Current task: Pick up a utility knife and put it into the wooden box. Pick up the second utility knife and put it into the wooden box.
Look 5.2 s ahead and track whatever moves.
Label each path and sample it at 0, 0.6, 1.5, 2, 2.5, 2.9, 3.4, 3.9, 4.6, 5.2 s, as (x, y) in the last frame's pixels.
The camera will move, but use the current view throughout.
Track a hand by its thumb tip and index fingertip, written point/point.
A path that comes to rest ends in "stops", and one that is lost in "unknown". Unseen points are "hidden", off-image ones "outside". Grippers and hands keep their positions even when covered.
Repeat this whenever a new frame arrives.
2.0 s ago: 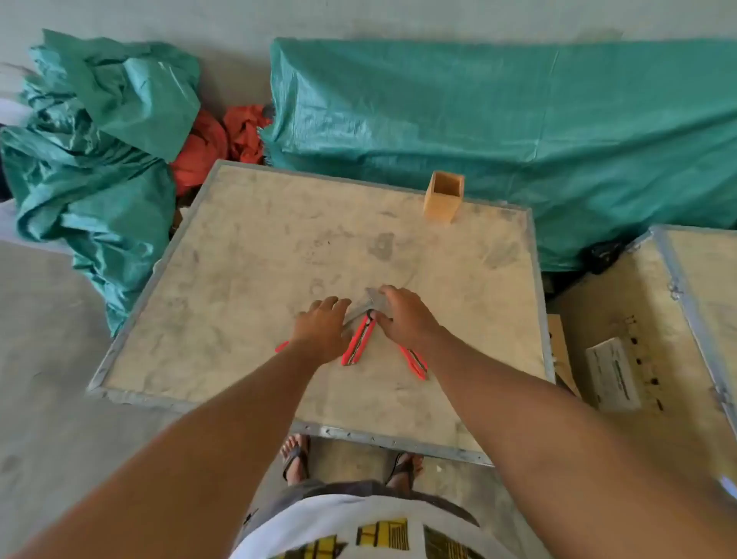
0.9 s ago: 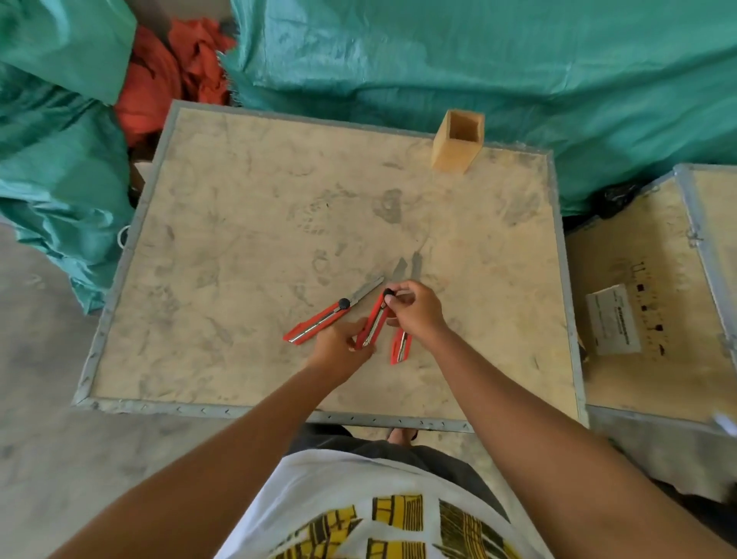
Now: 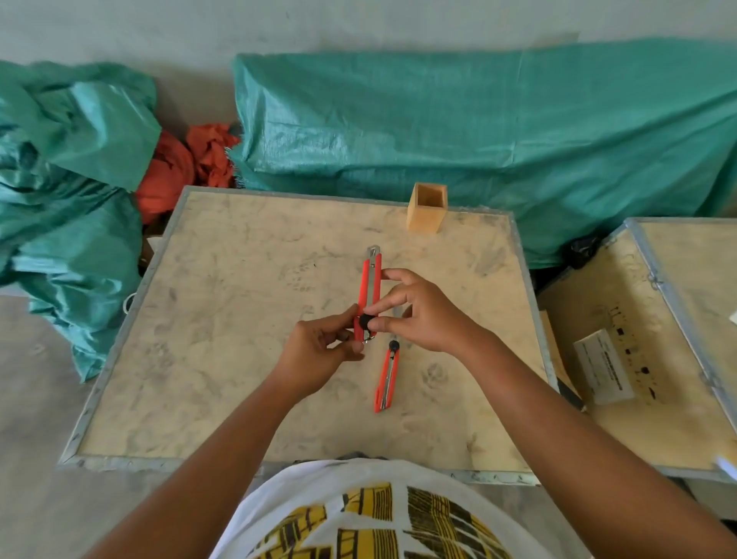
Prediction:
red utility knife: (368, 296) (379, 292) (437, 223) (448, 165) (440, 186) stops
red utility knife: (310, 371) (310, 371) (310, 371) (310, 371) (310, 371) (310, 371) (310, 371) (322, 373) (322, 372) (354, 336)
left hand: (358, 346)/(361, 309) (369, 348)/(367, 307) (418, 271)/(431, 228) (433, 202)/(430, 172) (429, 211)/(418, 179) (425, 215)/(418, 192) (345, 285)/(340, 270) (289, 384)/(301, 376) (286, 388)/(303, 364) (335, 370)/(339, 333)
right hand: (370, 324)/(362, 307) (375, 325)/(372, 309) (441, 224)/(438, 213) (453, 169)/(453, 159) (446, 189)/(442, 181) (443, 211)/(443, 195) (370, 288)/(366, 279) (325, 370)/(330, 351) (320, 346)/(325, 341) (364, 307)/(359, 291)

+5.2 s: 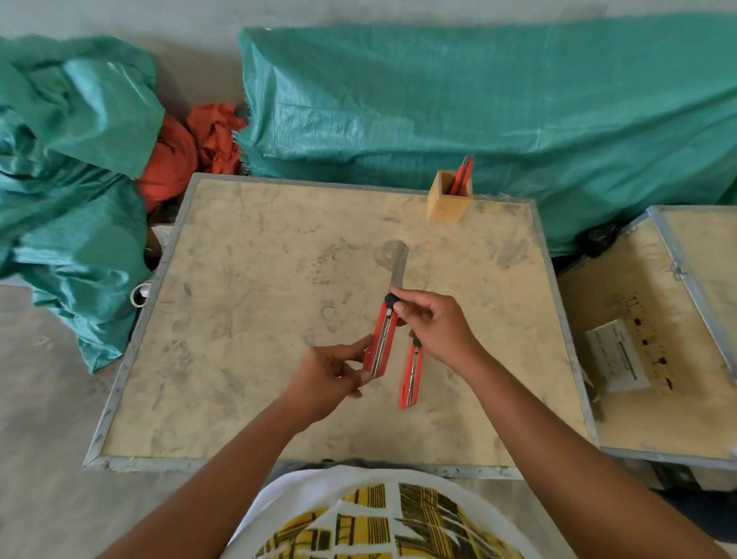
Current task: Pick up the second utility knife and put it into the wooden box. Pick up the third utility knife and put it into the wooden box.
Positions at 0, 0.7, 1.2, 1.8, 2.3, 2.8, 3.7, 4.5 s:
red utility knife: (382, 334) (400, 294) (409, 283) (453, 260) (488, 187) (464, 166) (465, 177) (465, 177)
left hand: (371, 373)/(374, 335) (398, 349)/(400, 312) (402, 339)/(406, 302) (439, 306)/(450, 268) (469, 214)/(471, 183) (457, 193)/(444, 169) (443, 224)/(434, 205) (410, 407)/(408, 382)
right hand: (398, 307)/(391, 290) (410, 334)/(402, 318) (408, 326)/(412, 308) (468, 270)/(460, 253) (496, 194)/(494, 173) (470, 172)/(464, 159) (460, 223)/(456, 209) (422, 350)/(414, 336)

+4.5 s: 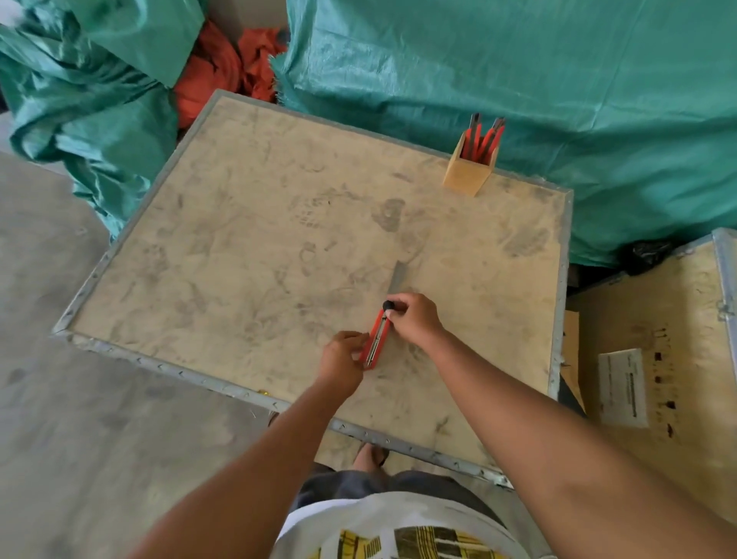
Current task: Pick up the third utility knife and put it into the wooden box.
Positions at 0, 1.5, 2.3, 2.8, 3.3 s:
red utility knife: (378, 333) (379, 239) (411, 231) (464, 201) (508, 127)
left hand: (358, 367)/(365, 342) (347, 288)/(360, 255) (371, 288)/(392, 247) (428, 246)/(446, 208) (485, 153)/(481, 118)
right hand: (389, 314)/(387, 300) (362, 264)/(356, 244) (379, 258)/(401, 253) (477, 201)/(479, 176) (519, 124)/(519, 105)

